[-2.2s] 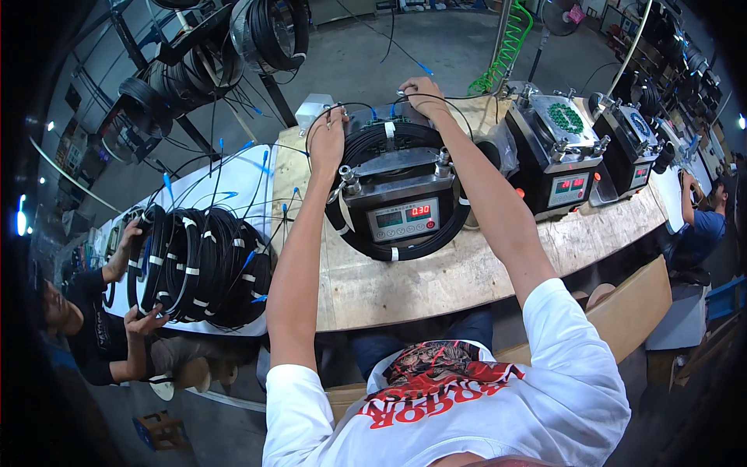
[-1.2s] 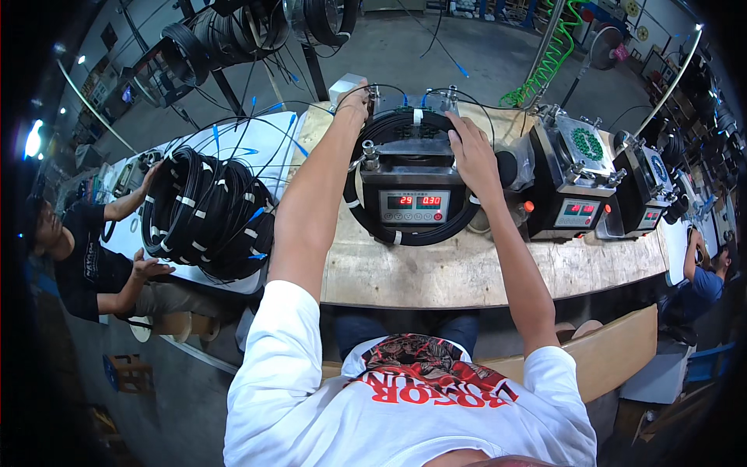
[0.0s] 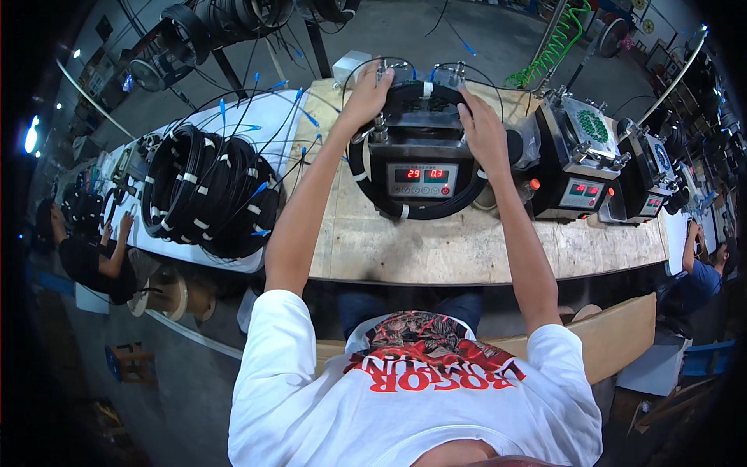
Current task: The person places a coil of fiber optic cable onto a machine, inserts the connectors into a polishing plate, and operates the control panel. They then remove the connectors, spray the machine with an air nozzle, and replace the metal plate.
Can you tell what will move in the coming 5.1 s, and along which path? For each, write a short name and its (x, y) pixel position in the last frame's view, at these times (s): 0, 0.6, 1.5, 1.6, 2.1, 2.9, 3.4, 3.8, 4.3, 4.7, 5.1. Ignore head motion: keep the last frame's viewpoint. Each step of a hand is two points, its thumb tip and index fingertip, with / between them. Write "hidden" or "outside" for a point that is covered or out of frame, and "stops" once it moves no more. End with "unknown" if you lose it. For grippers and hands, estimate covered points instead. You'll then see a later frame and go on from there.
left hand: (390, 71)/(378, 60) (367, 134)/(361, 124) (386, 145)/(373, 129) (384, 148)/(356, 121) (390, 150)/(358, 114) (393, 148)/(362, 111) (386, 143)/(362, 113) (380, 140)/(362, 112) (405, 69)/(409, 55) (406, 74)/(414, 70) (408, 72)/(411, 70)
right hand: (463, 107)/(465, 91) (465, 107)/(467, 90) (485, 129)/(490, 118) (489, 135)/(500, 126) (476, 145)/(503, 120) (441, 128)/(448, 96) (433, 83)/(429, 73) (432, 75)/(434, 69) (458, 60)/(464, 57) (457, 64)/(457, 63) (451, 67)/(450, 64)

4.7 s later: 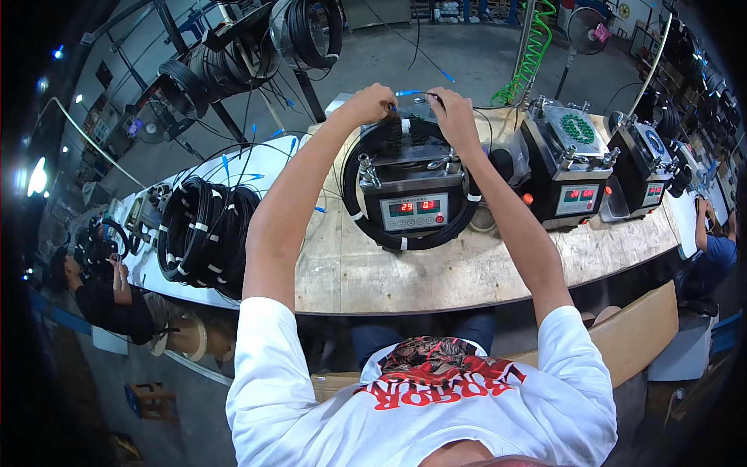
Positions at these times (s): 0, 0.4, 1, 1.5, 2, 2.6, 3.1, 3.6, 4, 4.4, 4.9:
black fiber optic cable coil: (411, 183) (411, 183) (411, 183) (411, 185) (417, 146) (416, 297) (421, 312) (422, 299) stops
square metal polishing plate with green holders: (407, 142) (407, 142) (407, 142) (407, 142) (407, 142) (407, 142) (407, 142) (407, 142) (405, 136) (396, 126) (362, 104)
left hand: (388, 113)/(396, 108) (390, 112)/(392, 109) (334, 127)/(331, 101) (348, 192)/(336, 177) (347, 160)/(324, 134) (359, 288)/(341, 255) (377, 301)/(370, 273) (370, 259)/(355, 239) (365, 132)/(366, 132) (370, 136)/(364, 122) (355, 129)/(347, 131)
right hand: (432, 97)/(433, 95) (426, 101)/(426, 98) (452, 105)/(452, 100) (482, 130)/(476, 129) (498, 104)/(495, 88) (456, 251)/(456, 223) (453, 275)/(462, 262) (466, 239)/(478, 222) (438, 118)/(440, 132) (428, 104)/(434, 112) (399, 96)/(400, 96)

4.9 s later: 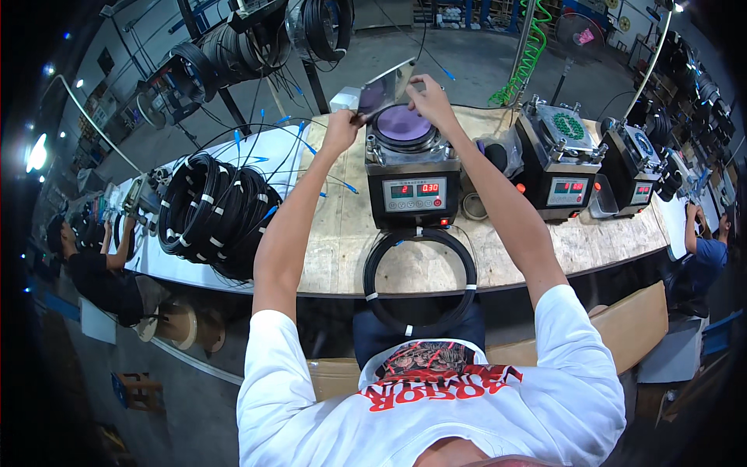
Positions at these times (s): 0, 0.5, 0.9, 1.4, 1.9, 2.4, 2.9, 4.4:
metal air spray gun with green hose: hidden hidden hidden (516, 99) (519, 102) (491, 80) (463, 98) (439, 86)
left hand: (371, 117)/(363, 118) (370, 112)/(360, 118) (373, 108)/(359, 98) (375, 117)/(370, 96) (376, 119)/(373, 97) (378, 116)/(369, 91) (377, 113)/(367, 97) (367, 116)/(357, 103)
right hand: (415, 89)/(415, 90) (427, 100)/(428, 101) (425, 102)/(421, 105) (508, 94)/(511, 93) (508, 101)/(520, 103) (487, 67)/(488, 69) (466, 79)/(474, 57) (441, 73)/(449, 59)

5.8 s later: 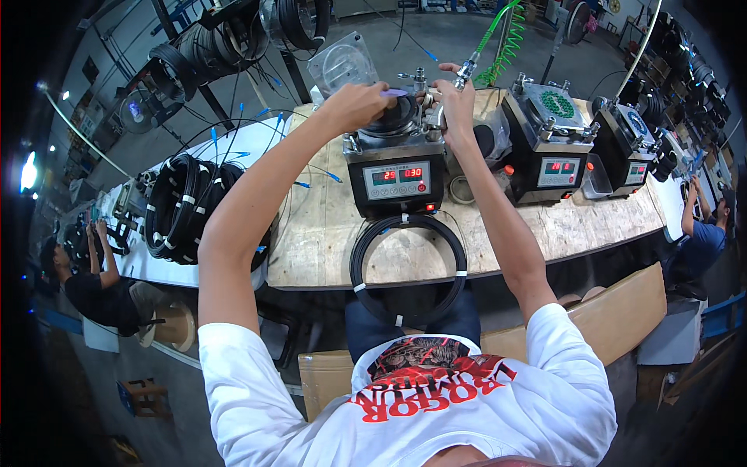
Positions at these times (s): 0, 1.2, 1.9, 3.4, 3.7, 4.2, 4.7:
metal air spray gun with green hose: (440, 103) (460, 97) (458, 102) (473, 78) (490, 78) (502, 78) hidden
purple polishing film disc: (391, 92) (383, 107) stops
left hand: (379, 118)/(393, 102) (374, 122)/(387, 111) (392, 119)/(393, 100) (335, 104)/(322, 87) (335, 104)/(326, 87) (339, 102)/(330, 81) (335, 100)/(325, 80)
right hand: (438, 86)/(442, 67) (461, 77)/(467, 60) (462, 82)/(464, 65) (465, 67)/(469, 69) (488, 67)/(495, 61) (501, 64)/(507, 49) (510, 189)/(510, 183)

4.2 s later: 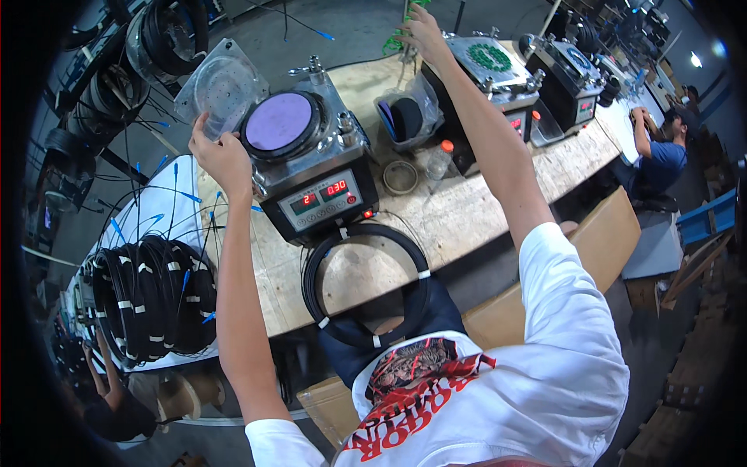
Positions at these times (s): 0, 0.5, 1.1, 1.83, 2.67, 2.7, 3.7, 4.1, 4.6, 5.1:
square metal polishing plate with green holders: (222, 89) (220, 89) (215, 92) (220, 92) (216, 94) (218, 94) (222, 87) (220, 90) (259, 61) (263, 74)
small clear bottle with orange cap: (439, 161) (439, 161) (426, 141) (294, 105) (282, 107) (281, 112) (429, 146) (432, 154) (429, 195) hidden
left hand: (225, 134)/(209, 113) (222, 132)/(204, 112) (220, 135)/(200, 116) (230, 134)/(211, 113) (225, 139)/(210, 115) (224, 139)/(209, 115) (224, 125)/(201, 124) (223, 125)/(216, 122) (226, 122)/(224, 98) (237, 108)/(217, 88)
right hand: (408, 24)/(412, 5) (449, 164)/(448, 155) (416, 143)/(433, 127) (317, 77)/(296, 78) (284, 99)/(278, 91) (282, 102)/(280, 97) (418, 150)/(432, 130) (421, 154)/(437, 130) (294, 77)/(294, 69) (303, 65)/(312, 42)

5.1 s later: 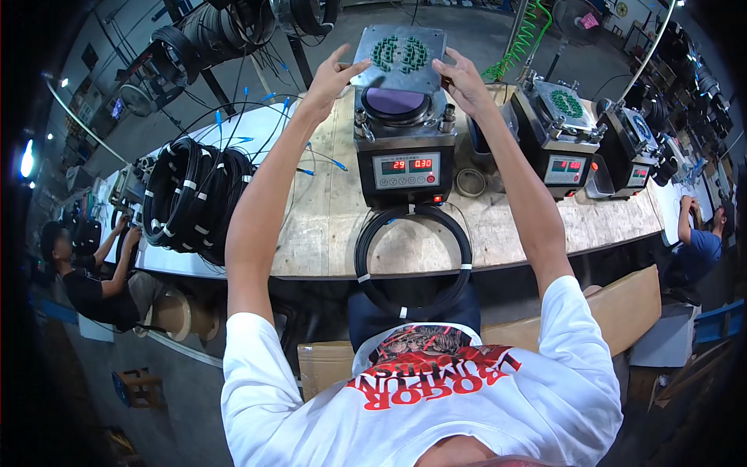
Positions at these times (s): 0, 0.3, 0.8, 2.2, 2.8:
square metal polishing plate with green holders: (399, 57) (405, 80) (404, 91) stops
left hand: (373, 72)/(356, 53) (370, 85)/(366, 76) (375, 98)/(354, 75) (394, 76)/(388, 60) (387, 71)/(385, 56)
right hand: (434, 62)/(441, 49) (437, 82)/(441, 68) (437, 93)/(440, 81) (426, 69)/(426, 64) (433, 70)/(429, 58)

